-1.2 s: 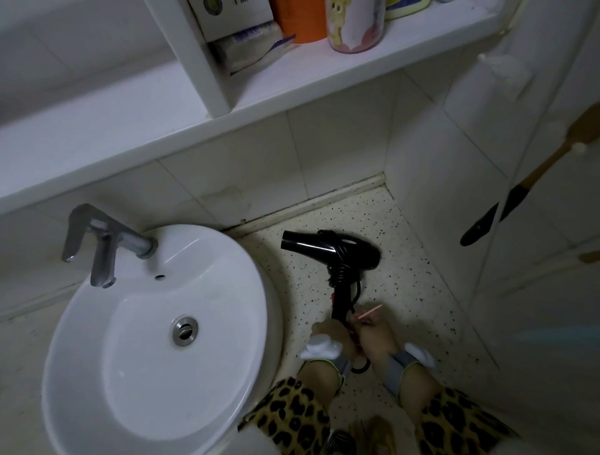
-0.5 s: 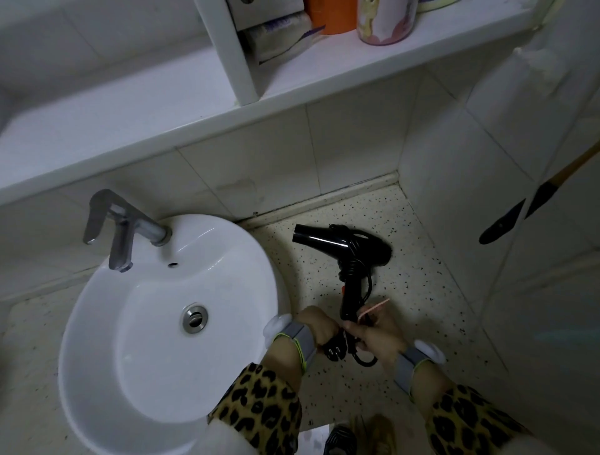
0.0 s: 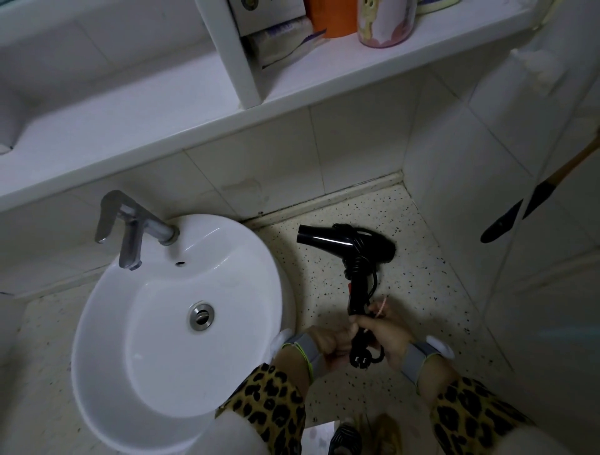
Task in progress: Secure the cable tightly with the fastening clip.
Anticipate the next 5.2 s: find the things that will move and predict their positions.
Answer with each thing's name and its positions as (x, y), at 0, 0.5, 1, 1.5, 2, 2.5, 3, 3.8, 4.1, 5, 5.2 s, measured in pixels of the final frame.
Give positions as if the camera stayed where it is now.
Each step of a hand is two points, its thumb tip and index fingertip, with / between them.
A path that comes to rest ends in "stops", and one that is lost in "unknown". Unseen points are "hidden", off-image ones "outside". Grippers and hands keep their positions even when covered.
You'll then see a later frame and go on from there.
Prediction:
pink cable tie: (380, 311) (357, 321) (370, 305) (362, 302) (350, 294) (351, 291) (349, 293) (351, 293) (352, 292) (355, 295) (359, 299)
left hand: (358, 326)/(356, 339) (360, 332)/(365, 329) (366, 321)/(368, 307) (358, 293)/(367, 304) (357, 300)/(361, 295) (349, 294)/(357, 299) (347, 292)/(356, 301) (351, 295)/(357, 301) (351, 294)/(360, 301) (352, 298)/(362, 299) (353, 298)/(361, 296)
right hand: (349, 322)/(364, 311) (355, 320)/(366, 308) (374, 302)/(367, 301) (374, 285)/(358, 285) (352, 302)/(353, 293) (363, 298)/(364, 302) (363, 302)/(365, 307) (361, 301)/(363, 305) (361, 300)/(363, 304) (360, 295)/(361, 298) (354, 300)/(355, 284)

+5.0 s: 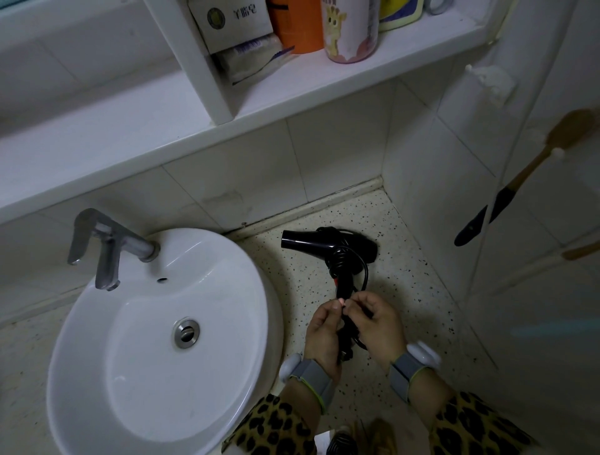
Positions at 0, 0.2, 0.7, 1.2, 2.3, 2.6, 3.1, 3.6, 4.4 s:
black hair dryer with wrapped cord: (341, 256) (341, 256) (341, 257) (340, 259) (342, 263) (340, 262) (341, 265) stops
pink cable tie: (340, 302) (344, 306) (345, 308) (343, 315) (339, 322) (334, 324) (335, 333) (337, 338) (354, 347)
left hand: (338, 306)/(348, 306) (338, 306)/(347, 303) (338, 312)/(347, 313) (343, 312)/(348, 316) (321, 301)/(323, 306) (338, 312)/(342, 318) (330, 319)/(336, 328) (323, 322)/(329, 330) (341, 321)/(342, 310)
right hand: (345, 302)/(346, 305) (339, 307)/(340, 292) (339, 311)/(335, 300) (337, 319)/(334, 303) (344, 331)/(346, 329) (339, 327)/(340, 327) (342, 338)/(346, 337) (349, 344)/(353, 344) (367, 344)/(361, 308)

